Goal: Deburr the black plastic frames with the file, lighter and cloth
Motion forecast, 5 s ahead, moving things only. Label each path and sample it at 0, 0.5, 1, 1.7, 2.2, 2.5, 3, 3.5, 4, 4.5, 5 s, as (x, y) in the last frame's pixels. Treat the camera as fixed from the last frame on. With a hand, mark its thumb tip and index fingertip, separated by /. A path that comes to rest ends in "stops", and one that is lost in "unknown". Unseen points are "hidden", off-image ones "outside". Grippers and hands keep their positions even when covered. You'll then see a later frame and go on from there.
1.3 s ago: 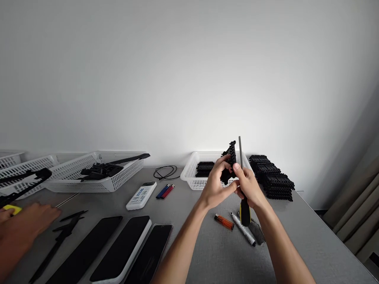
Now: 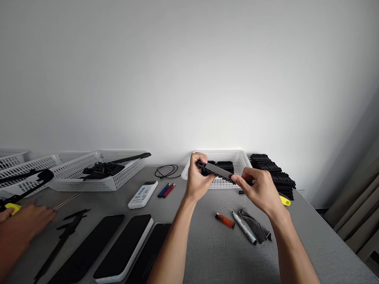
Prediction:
black plastic frame: (214, 171) (213, 171) (213, 170) (228, 168) (222, 167) (217, 168) (216, 170) (217, 170) (218, 165) (212, 165) (211, 169)
metal file with black and yellow handle: (246, 183) (250, 184) (259, 183) (258, 175) (249, 173) (258, 178) (256, 181) (260, 181) (268, 175) (260, 195) (260, 216)
left hand: (216, 171)/(203, 164) (215, 171)/(201, 164) (213, 170)/(201, 163) (223, 182)/(221, 153) (221, 167)/(211, 157) (219, 168)/(211, 160) (217, 172)/(213, 166) (218, 172)/(215, 166) (214, 163)/(208, 155) (205, 164)/(202, 155) (203, 171)/(198, 162)
right hand: (232, 177)/(249, 188) (235, 179)/(253, 189) (243, 177)/(261, 187) (241, 166)/(241, 156) (234, 173)/(238, 156) (247, 169)/(255, 180) (240, 174)/(256, 183) (242, 173)/(258, 183) (262, 164)/(269, 175) (255, 193)/(255, 186) (256, 213)/(252, 206)

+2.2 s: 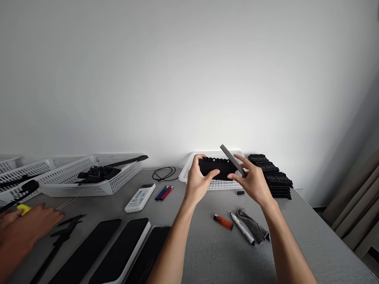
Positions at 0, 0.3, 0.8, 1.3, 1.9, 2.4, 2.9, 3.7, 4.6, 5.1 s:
black plastic frame: (218, 168) (214, 169) (212, 171) (213, 171) (214, 166) (208, 166) (207, 170) (217, 180) (213, 171) (211, 172)
metal file with black and yellow handle: (244, 174) (252, 179) (251, 181) (255, 181) (262, 175) (258, 194) (258, 216) (262, 225) stops
grey cloth: (253, 226) (253, 226) (253, 226) (253, 226) (253, 226) (253, 226) (253, 226) (253, 226) (252, 226) (250, 202)
left hand: (217, 168)/(208, 158) (216, 169)/(207, 161) (213, 173)/(209, 167) (214, 173)/(211, 168) (211, 165)/(204, 157) (202, 166)/(198, 156) (198, 172)/(193, 164) (206, 173)/(201, 172) (209, 164)/(209, 158) (207, 163)/(207, 156)
right hand: (230, 173)/(234, 156) (242, 169)/(251, 180) (236, 174)/(252, 183) (238, 174)/(254, 183) (257, 164)/(264, 175) (252, 193)/(252, 186) (254, 214)/(250, 206) (232, 171)/(224, 166) (248, 220)/(243, 216) (247, 189)/(244, 188)

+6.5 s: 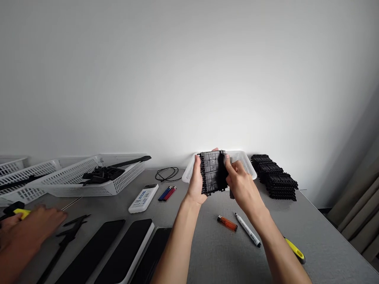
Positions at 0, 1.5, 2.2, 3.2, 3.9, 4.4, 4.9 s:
black plastic frame: (213, 172) (203, 169) (199, 168) (204, 169) (215, 172) (211, 171) (217, 173)
grey cloth: (230, 172) (221, 172) (225, 199) (215, 181) (231, 164) (221, 171) (234, 167)
left hand: (196, 153)/(215, 149) (188, 152)/(206, 148) (182, 152)/(201, 147) (190, 152)/(208, 150) (199, 155)/(216, 154) (198, 154)/(215, 153) (202, 157)/(220, 157)
right hand: (230, 176)/(222, 157) (230, 187)/(215, 167) (228, 189)/(218, 178) (223, 191)/(212, 176) (237, 173)/(228, 159) (224, 187)/(216, 171) (237, 175)/(228, 161)

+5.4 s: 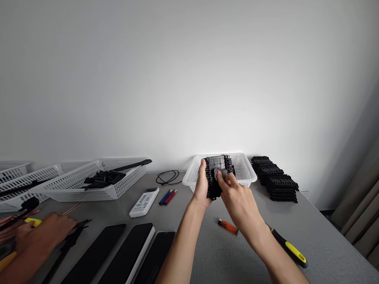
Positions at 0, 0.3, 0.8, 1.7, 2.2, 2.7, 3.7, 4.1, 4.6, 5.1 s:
black plastic frame: (219, 174) (212, 172) (219, 174) (210, 171) (216, 174) (217, 175) (219, 176) (220, 181) (214, 179) (207, 176)
grey cloth: (218, 175) (214, 184) (238, 174) (208, 189) (232, 168) (213, 177) (224, 167) (233, 163) (228, 172) (237, 169)
left hand: (206, 159)/(225, 161) (195, 157)/(215, 154) (203, 159)/(221, 157) (192, 156)/(212, 152) (200, 158)/(220, 153) unknown
right hand: (228, 189)/(219, 172) (225, 197)/(213, 183) (242, 177)/(230, 167) (218, 203)/(206, 198) (239, 180)/(228, 166) (221, 194)/(210, 174) (235, 178)/(224, 164) (240, 172)/(230, 162) (238, 180)/(226, 173) (243, 178)/(231, 170)

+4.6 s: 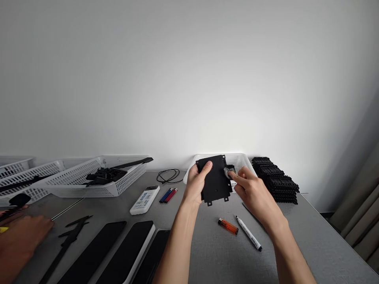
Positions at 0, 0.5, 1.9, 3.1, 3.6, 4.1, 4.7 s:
black plastic frame: (214, 179) (207, 176) (221, 181) hidden (222, 186) (208, 170) (225, 173)
grey cloth: (229, 172) (239, 169) (233, 161) (232, 162) (223, 168) (214, 197) (243, 156)
left hand: (216, 162)/(215, 164) (203, 158)/(202, 163) (206, 161)/(209, 159) unknown
right hand: (239, 181)/(227, 173) (244, 179)/(232, 170) (238, 174)/(229, 158) (235, 175)/(227, 160) (225, 182)/(213, 168) (228, 207)/(207, 207) (247, 167)/(237, 157)

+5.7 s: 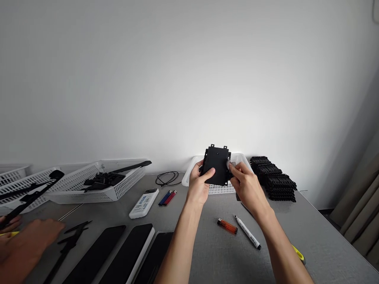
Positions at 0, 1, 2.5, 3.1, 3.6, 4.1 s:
black plastic frame: (216, 165) (213, 164) (224, 171) (219, 170) (215, 169) (218, 169)
grey cloth: (231, 166) (228, 165) (217, 259) stops
white marker pen: (248, 232) (248, 232) (248, 232) (248, 232) (246, 232) (288, 171)
right hand: (233, 176)/(223, 167) (231, 176)/(223, 162) (233, 171)/(231, 160) (236, 176)/(235, 184) (248, 232)/(242, 223) (277, 177)/(273, 165)

